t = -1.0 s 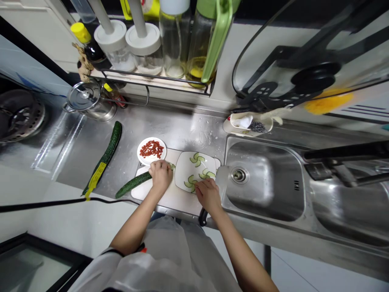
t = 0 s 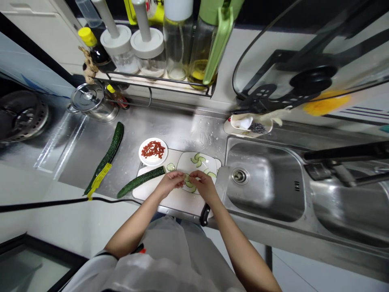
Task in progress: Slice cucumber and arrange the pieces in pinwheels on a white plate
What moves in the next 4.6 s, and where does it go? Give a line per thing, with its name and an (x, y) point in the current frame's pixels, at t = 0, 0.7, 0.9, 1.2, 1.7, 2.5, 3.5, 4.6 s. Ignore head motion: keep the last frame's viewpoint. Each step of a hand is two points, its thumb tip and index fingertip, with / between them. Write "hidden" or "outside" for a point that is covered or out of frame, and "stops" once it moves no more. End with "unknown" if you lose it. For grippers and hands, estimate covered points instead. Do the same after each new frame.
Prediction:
thin cucumber slice: (186, 178) (184, 172) (184, 172) (184, 171) (182, 170) stops
left hand: (186, 177)/(185, 177) (185, 173)/(185, 169) (183, 173)/(182, 172) (179, 172)/(181, 173) (177, 170)/(179, 170) (177, 170)/(180, 166) (168, 168)/(168, 164) (172, 175)/(173, 174)
right hand: (190, 177)/(190, 178) (192, 177)/(191, 178) (193, 174)/(190, 174) (192, 169)/(189, 170) (190, 168)/(188, 169) (190, 176)/(185, 169) (191, 179)/(188, 173) (185, 178)/(182, 172)

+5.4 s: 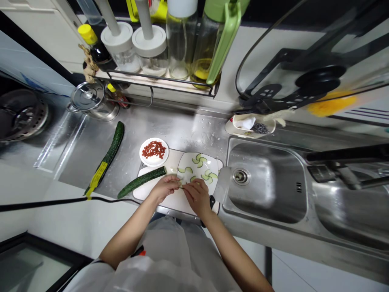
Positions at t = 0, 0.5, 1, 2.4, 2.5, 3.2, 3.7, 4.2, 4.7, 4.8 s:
thin cucumber slice: (181, 184) (184, 174) (185, 169) (185, 168) (185, 168) (184, 165) stops
left hand: (182, 184)/(180, 180) (183, 171)/(182, 172) (183, 166)/(185, 166) (184, 164)/(185, 165) (185, 165)/(185, 165) (158, 159)/(159, 158) (157, 159)/(159, 159) (158, 163)/(160, 165) (182, 172)/(184, 172) (184, 172)/(185, 173)
right hand: (185, 188)/(182, 186) (188, 180)/(186, 179) (190, 172)/(188, 172) (189, 172)/(187, 172) (189, 173)/(187, 172) (192, 180)/(190, 179) (193, 181)/(191, 180) (191, 181)/(189, 180) (192, 179)/(189, 177) (191, 178)/(189, 175)

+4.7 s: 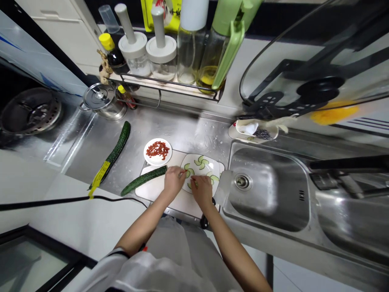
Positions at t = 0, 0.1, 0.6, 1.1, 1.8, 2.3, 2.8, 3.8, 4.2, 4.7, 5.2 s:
left hand: (184, 173)/(186, 173) (186, 173)/(186, 174) (186, 173)/(186, 174) (185, 173)/(186, 173) (159, 162)/(160, 160) (162, 160)/(164, 160) (160, 160)/(162, 159) (200, 163)/(202, 163) (200, 164)/(202, 163) (199, 163)/(201, 163) (177, 161)/(180, 159)
right hand: (193, 180)/(191, 178) (193, 179)/(191, 176) (191, 176)/(189, 170) (191, 176)/(188, 171) (193, 178)/(190, 174) (193, 179)/(190, 176) (193, 180)/(190, 177) (206, 170)/(204, 163) (205, 170)/(203, 163) stops

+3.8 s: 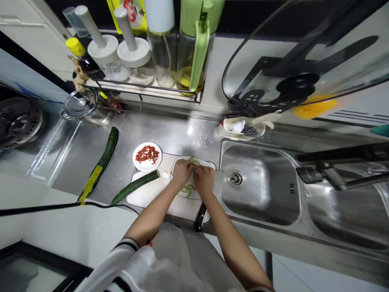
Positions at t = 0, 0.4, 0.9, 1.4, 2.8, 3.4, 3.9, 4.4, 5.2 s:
left hand: (190, 165)/(192, 165) (190, 165)/(192, 165) (189, 164)/(192, 164) (167, 164)/(170, 162) (151, 163)/(154, 164) (196, 180)/(196, 180) (201, 181)/(201, 182) (201, 182)/(201, 182) (187, 177)/(188, 177)
right hand: (197, 172)/(194, 165) (196, 172)/(193, 165) (196, 172)/(194, 165) (196, 174)/(193, 168) (194, 181)/(191, 176) (211, 188)/(208, 182) (207, 187)/(204, 181) (206, 186)/(202, 180) (205, 183)/(203, 179)

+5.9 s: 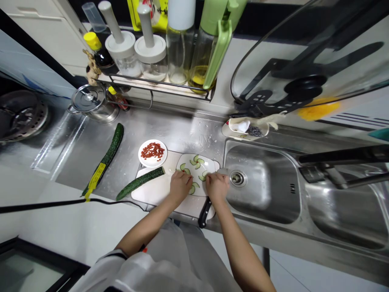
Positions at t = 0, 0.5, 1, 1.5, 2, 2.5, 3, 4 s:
left hand: (191, 177)/(192, 177) (198, 179)/(204, 176) (201, 180)/(207, 179) (201, 178)/(206, 177) (171, 165)/(174, 161) (156, 162)/(157, 161) (156, 161)/(158, 162) (191, 187)/(191, 188)
right hand: (209, 176)/(207, 178) (207, 179)/(207, 177) (208, 181)/(207, 178) (211, 182)/(210, 179) (212, 183)/(210, 181) (207, 183)/(205, 181) (206, 185)/(204, 183) (198, 191)/(194, 187)

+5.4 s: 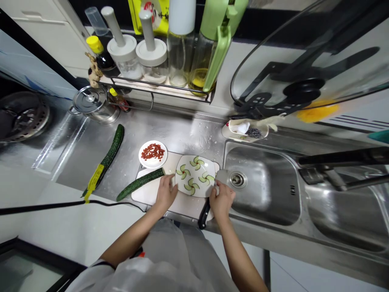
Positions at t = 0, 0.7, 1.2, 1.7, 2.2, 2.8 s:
white square plate: (195, 176) (196, 176) (195, 175) (190, 179) (188, 182) (194, 183)
left hand: (176, 185)/(175, 176) (180, 185)/(178, 179) (179, 185)/(177, 178) (172, 188)/(170, 181) (169, 194)/(167, 184) (174, 197)/(172, 187)
right hand: (216, 189)/(215, 181) (213, 186)/(213, 181) (213, 183)/(213, 182) (207, 190)/(212, 184) (199, 200)/(208, 184) (209, 200)/(210, 183)

